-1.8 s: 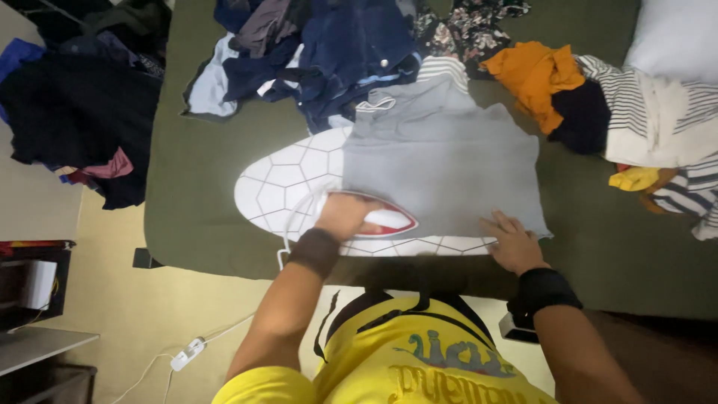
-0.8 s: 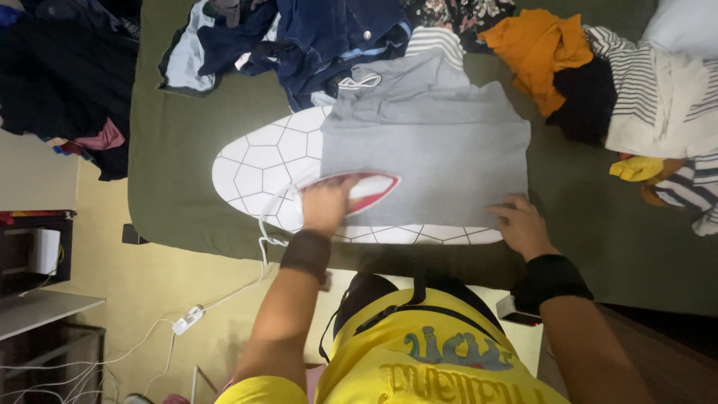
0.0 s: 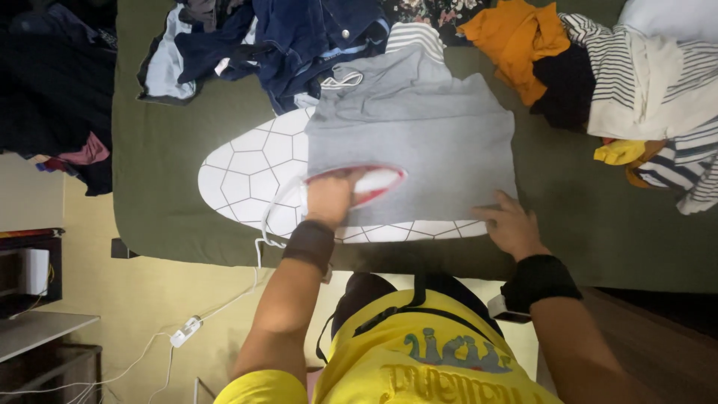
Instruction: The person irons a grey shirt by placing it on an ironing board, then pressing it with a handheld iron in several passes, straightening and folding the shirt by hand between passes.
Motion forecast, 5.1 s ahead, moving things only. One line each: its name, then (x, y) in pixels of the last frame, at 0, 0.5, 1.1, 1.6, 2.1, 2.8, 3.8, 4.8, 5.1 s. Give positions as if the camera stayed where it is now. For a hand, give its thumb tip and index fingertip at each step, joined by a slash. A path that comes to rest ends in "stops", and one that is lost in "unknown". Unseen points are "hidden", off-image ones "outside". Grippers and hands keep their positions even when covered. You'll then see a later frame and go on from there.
red and white iron: (355, 187) (365, 183) (384, 184) (408, 191) (441, 192) (450, 179) (463, 191) (332, 192) (317, 204)
left hand: (366, 188)/(358, 169) (380, 185)/(374, 165) (396, 188)/(397, 168) (410, 196)/(425, 182) (446, 205)/(458, 184) (451, 179)/(463, 161) (470, 207)/(478, 185) (344, 192)/(335, 168) (325, 207)/(323, 189)
right hand: (488, 222)/(473, 211) (489, 223)/(477, 213) (487, 221)/(475, 210) (506, 212)/(521, 199) (507, 208)/(515, 206) (506, 199)/(505, 194) (507, 220)/(508, 218) (450, 198)/(443, 173) (441, 206)/(437, 177)

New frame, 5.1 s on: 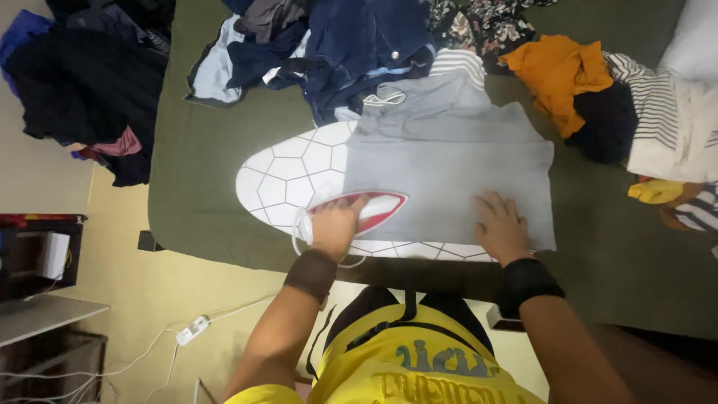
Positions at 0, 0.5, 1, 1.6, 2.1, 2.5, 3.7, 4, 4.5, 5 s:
red and white iron: (357, 213) (333, 205) (322, 198) (313, 209) (376, 202) (375, 175) (454, 202) (464, 191) (452, 193) (363, 204)
left hand: (365, 218)/(364, 199) (340, 204)/(343, 183) (327, 197)/(333, 181) (311, 209)/(325, 196) (378, 204)/(388, 191) (382, 176)/(382, 157) (456, 213)/(471, 194) (475, 192)/(475, 172) (455, 194)/(466, 177) (368, 206)/(357, 185)
right hand: (477, 228)/(475, 199) (465, 233)/(462, 203) (458, 235)/(460, 205) (454, 234)/(450, 208) (459, 240)/(452, 211) (474, 243)/(484, 215) (524, 244)/(531, 220) (535, 244)/(532, 221) (539, 235)/(541, 224) (490, 239)/(475, 211)

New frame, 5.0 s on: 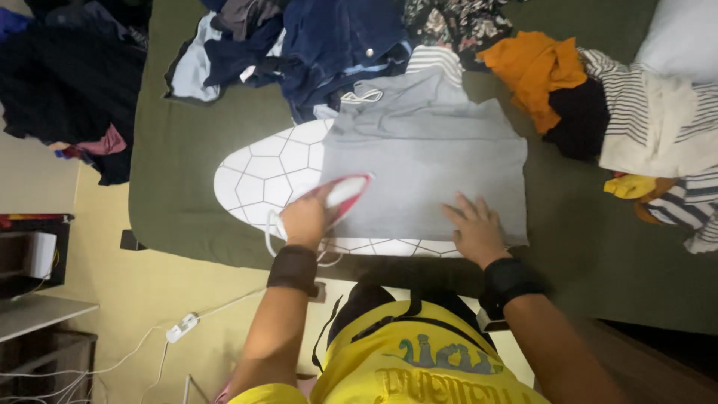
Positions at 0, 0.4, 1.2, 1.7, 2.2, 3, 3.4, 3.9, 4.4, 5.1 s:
red and white iron: (330, 203) (335, 214) (436, 217) (456, 221) (455, 221) (339, 206) (327, 207) (334, 186) (383, 197) (414, 201)
left hand: (335, 205)/(324, 184) (341, 217)/(346, 199) (441, 229)/(453, 210) (456, 223)/(474, 211) (458, 223)/(476, 214) (345, 209)/(338, 187) (320, 202)/(330, 181) (329, 184)/(339, 166) (382, 195)/(399, 186) (410, 204)/(428, 192)
right hand: (458, 235)/(443, 208) (462, 241)/(447, 215) (516, 255)/(520, 222) (519, 238)/(526, 217) (523, 241)/(530, 225) (450, 217)/(446, 191) (447, 234)/(435, 209) (452, 235)/(438, 209) (474, 239)/(461, 210) (497, 239)/(490, 215)

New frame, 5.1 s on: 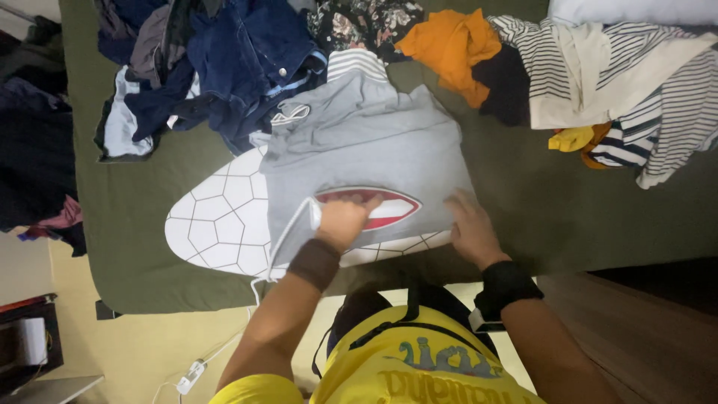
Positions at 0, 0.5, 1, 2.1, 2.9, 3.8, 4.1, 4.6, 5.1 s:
red and white iron: (367, 210) (379, 205) (304, 227) (206, 249) (206, 249) (218, 247) (220, 232) (284, 224) (296, 211)
grey shirt: (366, 164) (366, 164) (366, 164) (370, 170) (360, 186) (371, 180) (376, 176) (378, 176) (372, 179)
left hand: (362, 215)/(377, 198) (378, 206)/(392, 189) (298, 227)/(304, 211) (287, 233)/(277, 231) (272, 270)/(281, 249) (229, 255)/(224, 242) (226, 234)/(204, 213) (298, 225)/(293, 198) (297, 211)/(305, 193)
right hand: (457, 226)/(444, 204) (456, 219)/(451, 201) (403, 221)/(393, 193) (475, 201)/(488, 177) (482, 228)/(472, 205) (455, 235)/(451, 227) (424, 235)/(413, 211) (458, 208)/(462, 192) (467, 203)/(465, 191)

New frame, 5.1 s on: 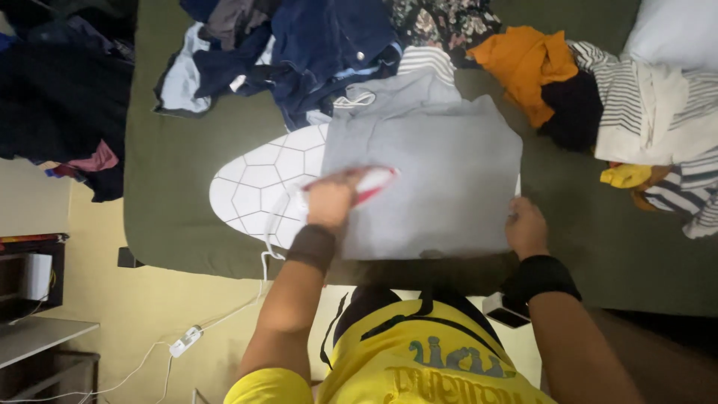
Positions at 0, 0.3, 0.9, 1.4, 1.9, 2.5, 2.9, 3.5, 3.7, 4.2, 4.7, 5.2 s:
red and white iron: (349, 189) (345, 184) (328, 169) (310, 177) (315, 182) (316, 172) (362, 198) (400, 203) (409, 185) (431, 203) (443, 189) (452, 162)
grey shirt: (422, 174) (423, 173) (425, 172) (423, 174) (424, 175) (426, 170) (427, 171) (425, 167) (424, 164) (423, 160) (419, 158) (417, 157)
left hand: (351, 188)/(363, 172) (349, 184)/(362, 163) (338, 167)/(329, 145) (318, 179)/(307, 159) (323, 181)/(313, 160) (323, 172)/(313, 153) (356, 198)/(375, 188) (401, 204)/(417, 197) (412, 184)/(426, 171) (433, 208)/(451, 202) (450, 195)/(464, 189) (460, 160)/(472, 146)
right hand: (513, 215)/(513, 203) (511, 220)/(510, 203) (513, 214)/(511, 203) (519, 216)/(511, 209) (523, 219)/(517, 209) (528, 220)/(520, 211) (528, 224)/(519, 211) (522, 237)/(515, 207) (520, 237)/(513, 207) (516, 238)/(511, 206) (507, 231)/(518, 213) (505, 230)/(515, 221)

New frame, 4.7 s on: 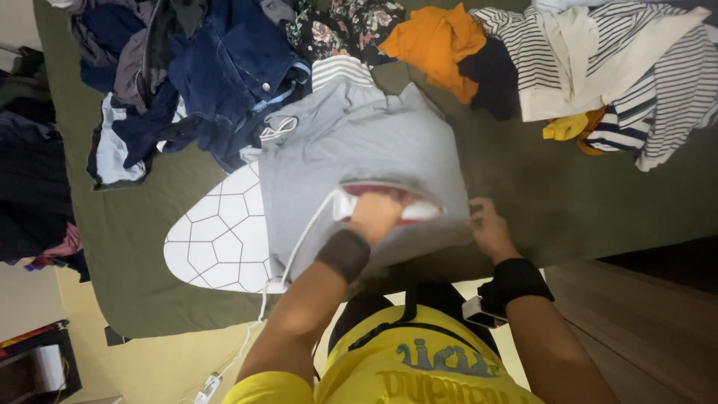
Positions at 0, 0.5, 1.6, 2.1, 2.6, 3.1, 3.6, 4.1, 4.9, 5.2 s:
red and white iron: (389, 203) (390, 175) (277, 233) (274, 243) (304, 247) (326, 213) (391, 205) (413, 215) (287, 220) (296, 255)
grey shirt: (363, 175) (361, 175) (366, 188) (366, 188) (366, 188) (361, 179) (369, 176) (364, 175) (368, 190) (368, 190)
left hand: (396, 208)/(408, 198) (395, 172)/(403, 155) (281, 229)/(267, 216) (273, 239)/(286, 216) (305, 246)/(325, 237) (330, 212)/(334, 190) (400, 206)/(413, 191) (424, 222)/(441, 212) (290, 214)/(281, 196) (295, 252)/(312, 239)
right hand: (467, 223)/(473, 202) (466, 222)/(473, 210) (405, 235)/(392, 206) (408, 239)/(393, 209) (411, 241)/(397, 210) (454, 230)/(451, 209) (474, 228)/(484, 217) (472, 228)/(485, 220) (417, 228)/(405, 203) (383, 245)/(362, 225)

